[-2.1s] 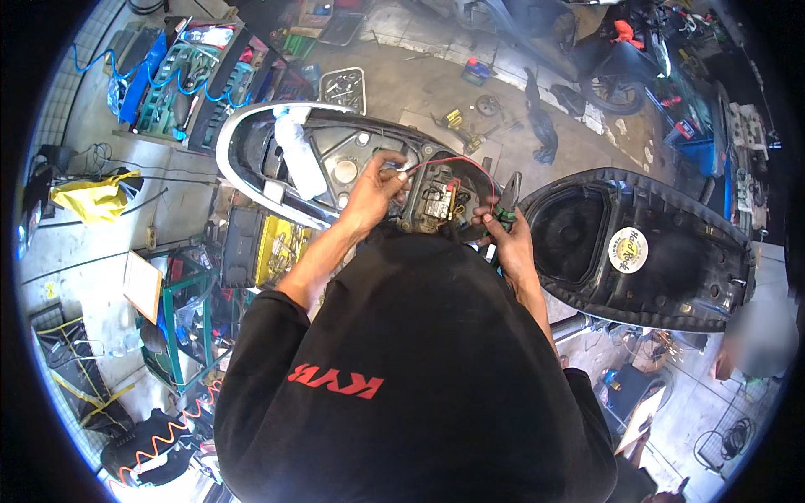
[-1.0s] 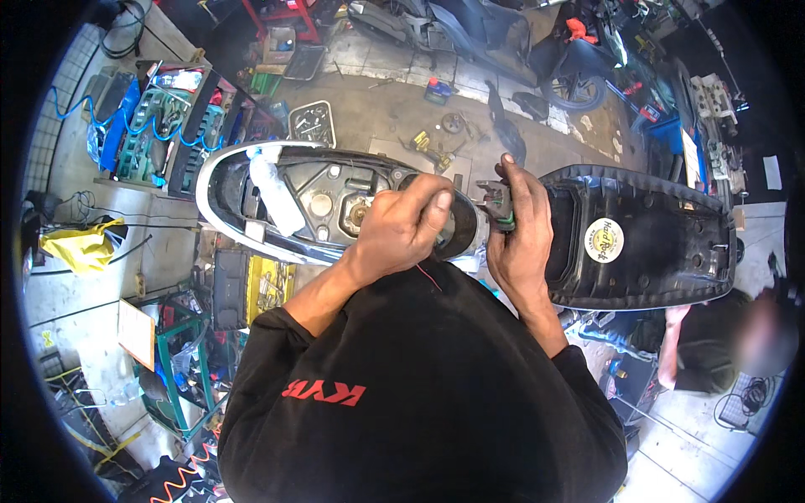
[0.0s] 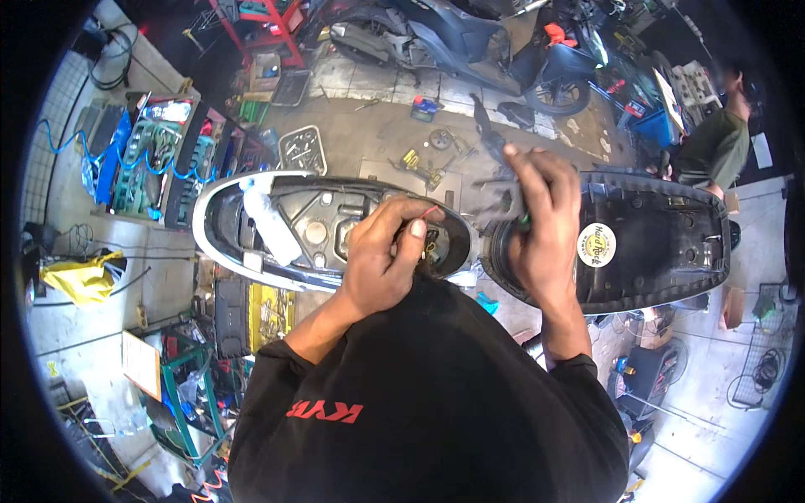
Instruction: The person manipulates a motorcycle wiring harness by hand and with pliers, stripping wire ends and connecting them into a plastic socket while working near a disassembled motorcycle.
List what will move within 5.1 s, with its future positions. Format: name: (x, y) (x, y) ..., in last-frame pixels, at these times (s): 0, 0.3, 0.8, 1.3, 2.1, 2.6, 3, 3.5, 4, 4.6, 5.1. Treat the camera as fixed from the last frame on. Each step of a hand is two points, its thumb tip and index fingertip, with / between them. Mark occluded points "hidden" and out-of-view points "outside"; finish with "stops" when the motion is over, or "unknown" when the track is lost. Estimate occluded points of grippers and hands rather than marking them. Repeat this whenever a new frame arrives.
green-handled pliers: (513, 204) (491, 263) (477, 220) (464, 222) (456, 225) (454, 238) (456, 242) (448, 243) (434, 266) (650, 245) (489, 274)
short red wire: (428, 214) (436, 248) (421, 250) (414, 257) (416, 250) (412, 246) (419, 249) (411, 300) (362, 335) (366, 312) (369, 289)
left hand: (419, 219)/(429, 210) (420, 253)/(431, 236) (412, 242)/(433, 228) (403, 240)/(431, 227) (410, 263)/(418, 245) (395, 237)/(411, 230) (420, 253)/(419, 239) (413, 314)/(402, 303) (404, 263)/(402, 267) (297, 239)/(312, 253) (334, 181)/(355, 211)
right hand: (529, 209)/(504, 149) (487, 239)/(473, 185) (492, 217)/(468, 154) (483, 224)/(450, 169) (476, 226)/(449, 185) (468, 241)/(442, 182) (467, 242)/(447, 190) (426, 266)/(429, 233) (428, 279)/(423, 249) (617, 225)/(631, 213) (447, 266)/(457, 243)

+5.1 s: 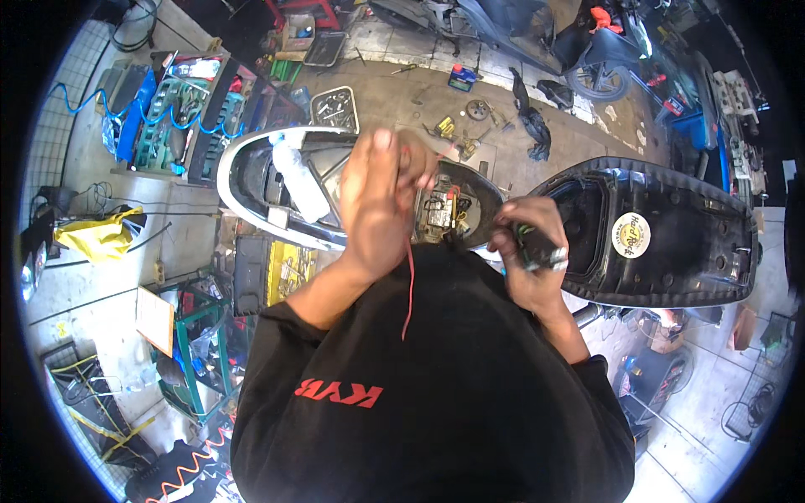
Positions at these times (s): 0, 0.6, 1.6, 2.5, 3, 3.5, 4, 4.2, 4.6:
green-handled pliers: (533, 248) (599, 265) (545, 209) (527, 218) (516, 235) (498, 257) (577, 226) (524, 212) (418, 204)
short red wire: (410, 251) (471, 209) (511, 201) (493, 222) (462, 261) (423, 301) (398, 256) (388, 265) (269, 248)
left hand: (381, 129)/(400, 164) (428, 199)/(402, 195) (500, 226)/(499, 184) (484, 229)/(499, 207) (475, 267)/(473, 263) (421, 197)/(420, 235) (364, 159)/(388, 211) (346, 148)/(370, 199) (246, 247)/(269, 268)
right hand: (490, 234)/(503, 211) (545, 247)/(563, 234) (503, 215)/(514, 182) (523, 221)/(523, 168) (484, 251)/(489, 219) (500, 245)/(512, 231) (545, 215)/(555, 199) (491, 211)/(500, 188) (412, 205)/(427, 185)

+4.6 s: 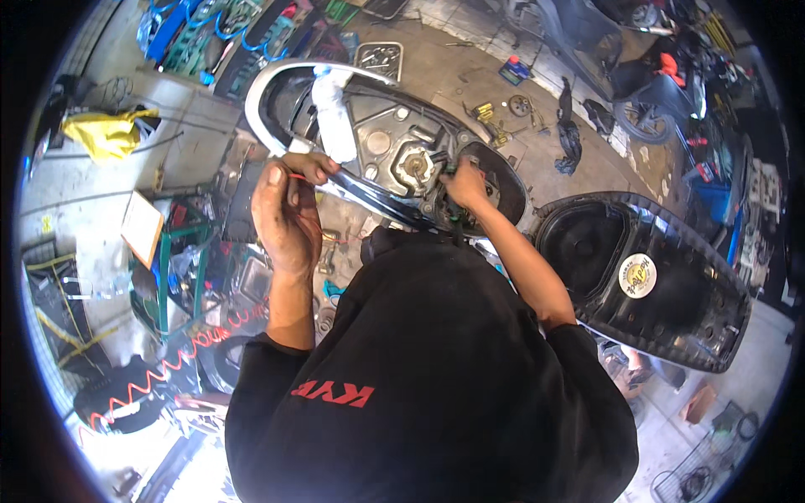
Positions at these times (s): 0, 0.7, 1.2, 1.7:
green-handled pliers: (447, 177) (410, 159) (434, 159) (434, 159)
short red wire: (298, 177) (328, 236) (439, 241) (524, 284)
left hand: (273, 169)/(291, 199) (297, 206)/(311, 232) (461, 201)/(470, 212) (517, 283)/(509, 280)
right hand: (440, 177)/(460, 162) (400, 158)/(432, 153) (490, 208)/(472, 198) (552, 287)/(547, 283)

